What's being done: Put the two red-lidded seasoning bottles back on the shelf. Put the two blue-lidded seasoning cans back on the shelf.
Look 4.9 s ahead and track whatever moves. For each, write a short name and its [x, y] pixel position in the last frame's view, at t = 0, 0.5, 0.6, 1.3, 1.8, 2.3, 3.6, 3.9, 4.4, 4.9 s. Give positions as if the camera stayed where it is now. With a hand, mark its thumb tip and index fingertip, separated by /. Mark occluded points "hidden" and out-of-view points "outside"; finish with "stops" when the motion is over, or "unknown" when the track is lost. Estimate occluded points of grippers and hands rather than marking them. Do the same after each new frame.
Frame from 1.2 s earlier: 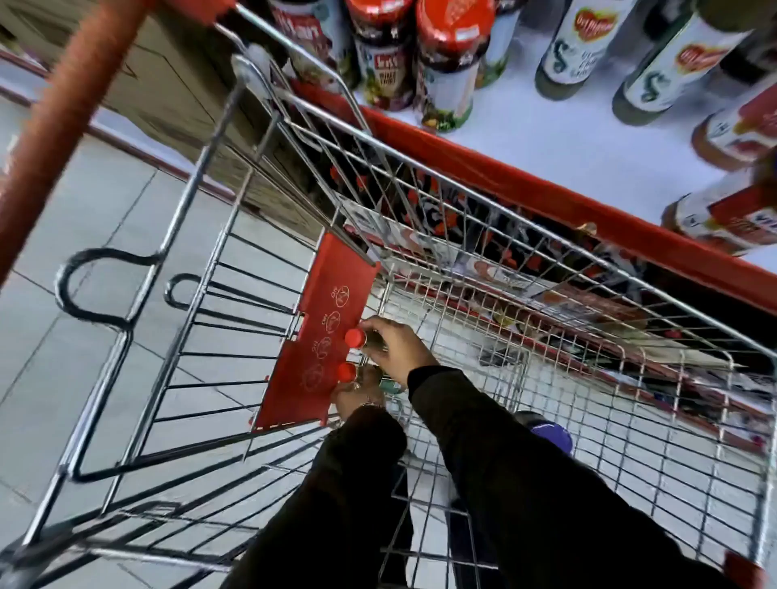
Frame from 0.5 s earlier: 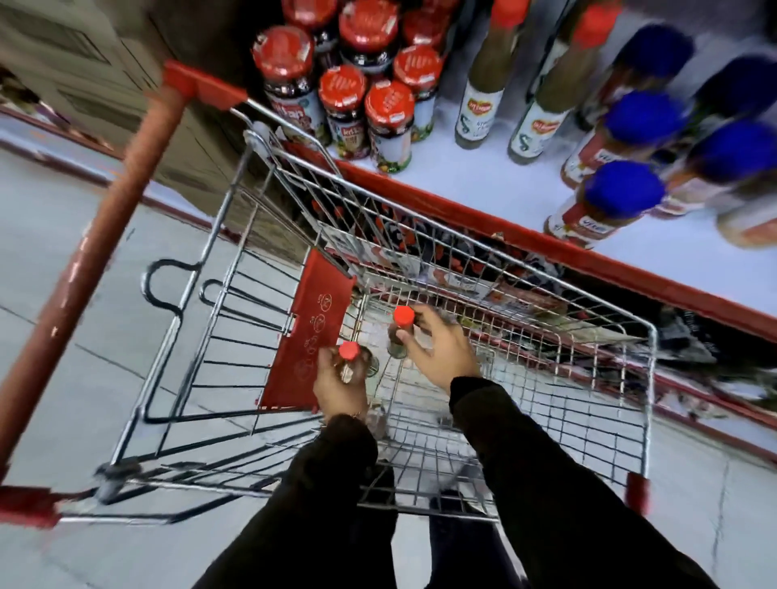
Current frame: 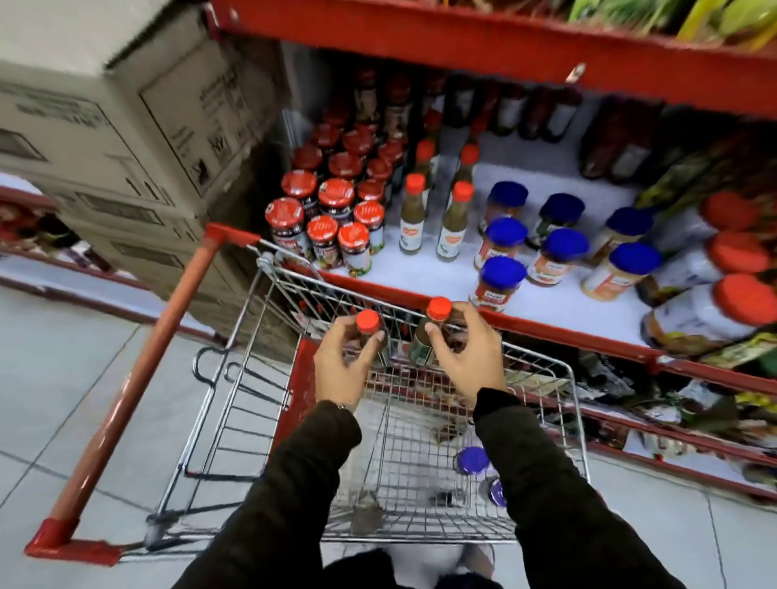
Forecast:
red-capped green sauce bottle: [373, 338] [400, 245] [402, 248] [392, 253] stops
red-capped green sauce bottle: [429, 332] [448, 258] stops
blue-lidded dark jar: [470, 461] [470, 461] [470, 461] [470, 461] [470, 461] [474, 460] [579, 309] [584, 287] [572, 294] [565, 291]
blue-lidded orange jar: [495, 492] [495, 492] [495, 492] [495, 492] [495, 492] [500, 488] [661, 325] [639, 304] [629, 309] [626, 311]
left hand: [384, 334]/[370, 326] [410, 234]/[401, 223] [412, 239]/[403, 226] [407, 271]/[390, 251] [455, 417]/[451, 396] [472, 474]/[470, 446] [598, 329]/[569, 287] [596, 304]/[576, 266] [582, 310]/[560, 269] [503, 299]/[486, 266]
right hand: [429, 325]/[441, 312] [444, 250]/[461, 242] [444, 250]/[461, 243] [455, 284]/[467, 267] [506, 437]/[510, 411] [508, 501]/[496, 473] [642, 335]/[673, 311] [632, 320]/[656, 293] [627, 325]/[653, 291] [547, 290]/[571, 258]

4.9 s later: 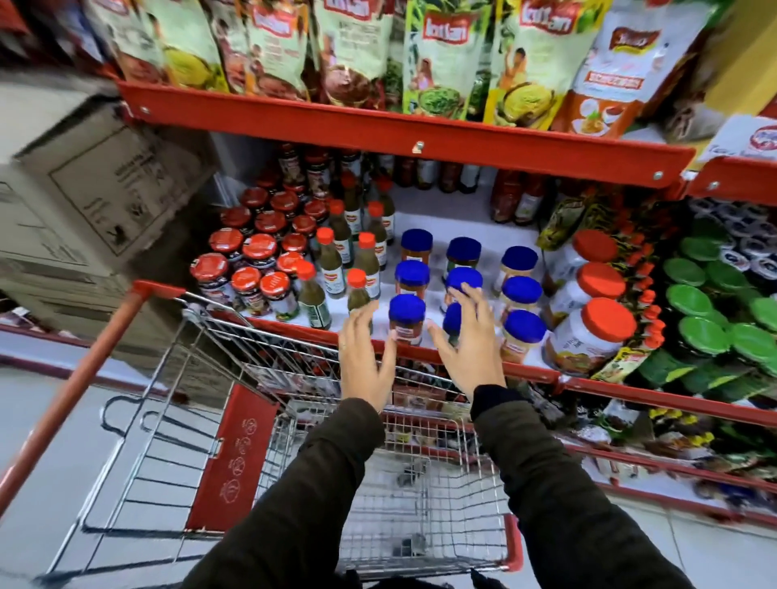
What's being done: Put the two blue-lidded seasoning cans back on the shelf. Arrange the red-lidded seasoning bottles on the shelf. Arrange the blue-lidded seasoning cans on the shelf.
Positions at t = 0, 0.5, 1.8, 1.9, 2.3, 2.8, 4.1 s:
left hand: [390, 331]/[376, 304] [312, 289]/[292, 263] [319, 286]/[304, 277] [319, 289]/[307, 274] [316, 291]/[309, 279] [331, 312]/[313, 297] [450, 351]/[456, 354]
right hand: [430, 321]/[452, 292] [340, 291]/[361, 277] [350, 300]/[359, 275] [349, 299]/[360, 281] [352, 301]/[361, 286] [411, 289]/[415, 279] [533, 341]/[516, 349]

